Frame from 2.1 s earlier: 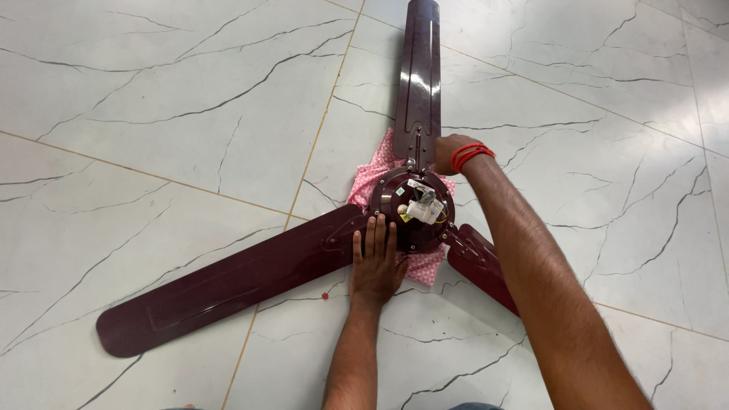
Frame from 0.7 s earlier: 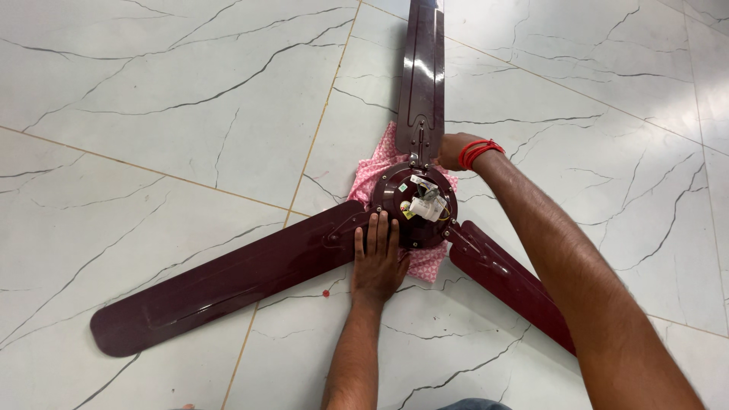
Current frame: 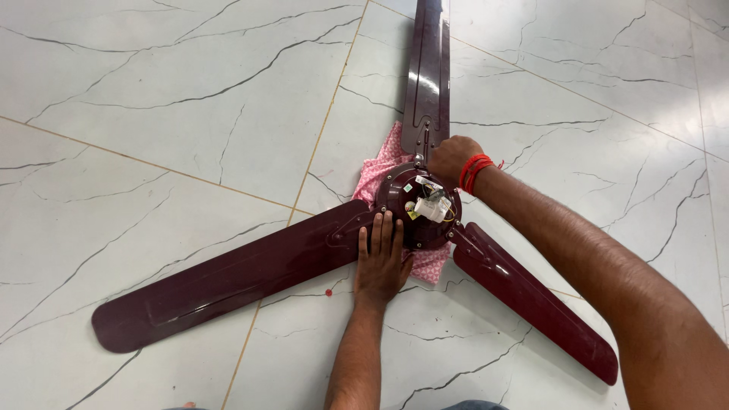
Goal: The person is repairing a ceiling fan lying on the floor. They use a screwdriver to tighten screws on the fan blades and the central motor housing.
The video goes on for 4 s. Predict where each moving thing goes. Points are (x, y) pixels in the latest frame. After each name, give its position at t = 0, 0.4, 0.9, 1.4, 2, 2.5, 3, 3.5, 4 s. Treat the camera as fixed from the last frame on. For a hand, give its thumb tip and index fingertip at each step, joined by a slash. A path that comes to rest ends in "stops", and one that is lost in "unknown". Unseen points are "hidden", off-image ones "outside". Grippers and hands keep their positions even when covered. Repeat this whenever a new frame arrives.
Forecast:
right hand: (445, 177)/(455, 175) (440, 167)/(460, 175) (448, 159)/(454, 166) (448, 172)/(458, 170) (450, 159)/(456, 163) (446, 161)/(453, 163) (445, 161)/(458, 167) (437, 165)/(440, 165) (443, 168)/(447, 183)

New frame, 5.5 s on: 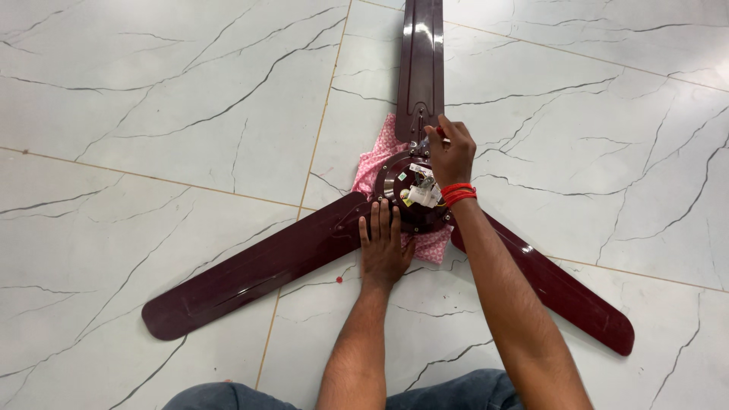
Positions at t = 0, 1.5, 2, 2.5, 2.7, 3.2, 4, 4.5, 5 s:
right hand: (428, 129)/(438, 117) (427, 124)/(432, 118) (439, 120)/(438, 109) (446, 94)/(443, 111) (437, 84)/(431, 125) (422, 122)/(451, 137) (424, 142)/(442, 142) (432, 141)/(442, 145) (422, 144)/(437, 143)

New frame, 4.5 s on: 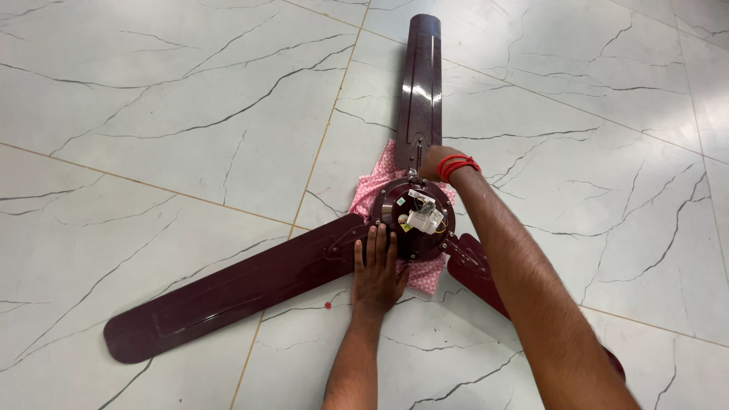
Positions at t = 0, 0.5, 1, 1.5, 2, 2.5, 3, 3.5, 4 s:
screwdriver with clear handle and red cap: (419, 173) (418, 175) (418, 165) (418, 156) (435, 177) (437, 183) (434, 186) (444, 188) (461, 191)
right hand: (430, 174)/(439, 179) (422, 176)/(437, 177) (425, 174)/(437, 174) (427, 162)/(436, 169) (429, 183)/(434, 192) (431, 187)/(435, 194) (429, 190)/(431, 196) (439, 190)/(442, 188) (459, 190)/(460, 183)

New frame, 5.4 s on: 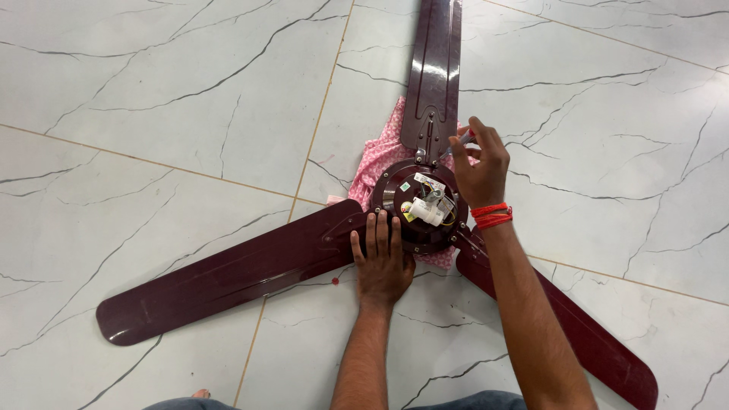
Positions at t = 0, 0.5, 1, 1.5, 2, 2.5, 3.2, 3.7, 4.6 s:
screwdriver with clear handle and red cap: (459, 142) (454, 143) (451, 147) (461, 143) (456, 149) (450, 151) (450, 158) (454, 161) hidden
right hand: (453, 138)/(466, 117) (468, 113)/(451, 121) (474, 114)/(468, 109) (463, 134)/(487, 159) (456, 144)/(478, 154) (453, 149)/(462, 149) (456, 155)/(473, 160) (462, 165)/(473, 166) (439, 161)/(446, 162)

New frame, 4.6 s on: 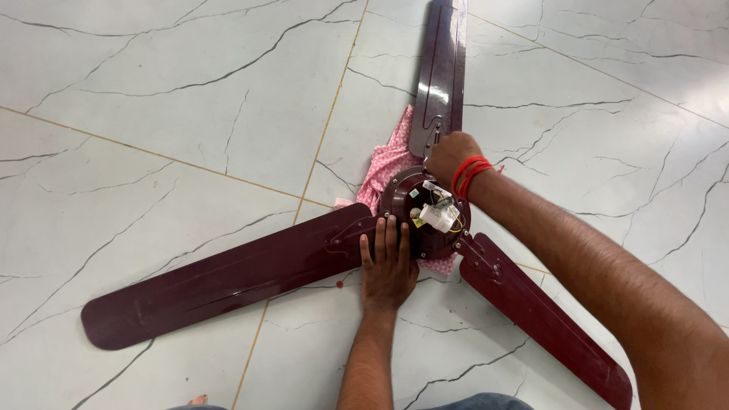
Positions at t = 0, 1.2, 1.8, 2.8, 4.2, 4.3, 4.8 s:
screwdriver with clear handle and red cap: hidden hidden hidden (484, 160) (498, 236) stops
right hand: (444, 172)/(450, 174) (462, 172)/(473, 174) (453, 165)/(463, 172) (488, 163)/(486, 163) (496, 234)/(513, 222) (496, 233)/(513, 220) (494, 231)/(508, 219)

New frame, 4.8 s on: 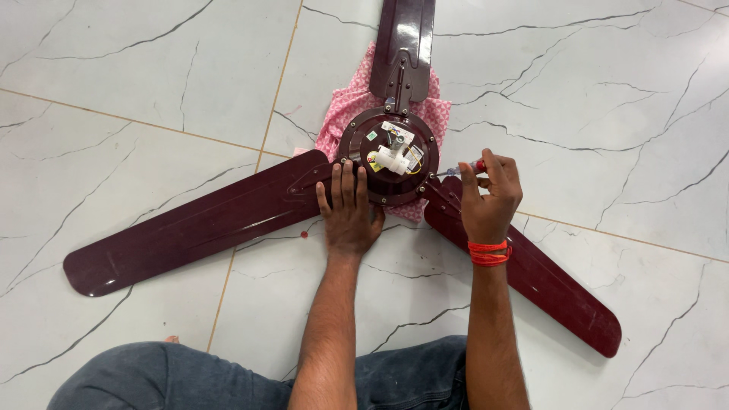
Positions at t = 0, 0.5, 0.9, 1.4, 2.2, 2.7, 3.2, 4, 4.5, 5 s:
screwdriver with clear handle and red cap: (461, 170) (454, 166) (454, 167) (453, 168) (471, 166) (462, 168) (461, 167) (455, 169) (445, 170) (460, 168)
right hand: (461, 162)/(478, 147) (454, 164)/(465, 148) (455, 164)/(463, 147) (456, 166)/(466, 147) (465, 161)/(497, 143) (460, 161)/(475, 149) (470, 160)/(476, 154) (460, 162)/(468, 153) (449, 167)/(451, 150) (469, 165)/(475, 152)

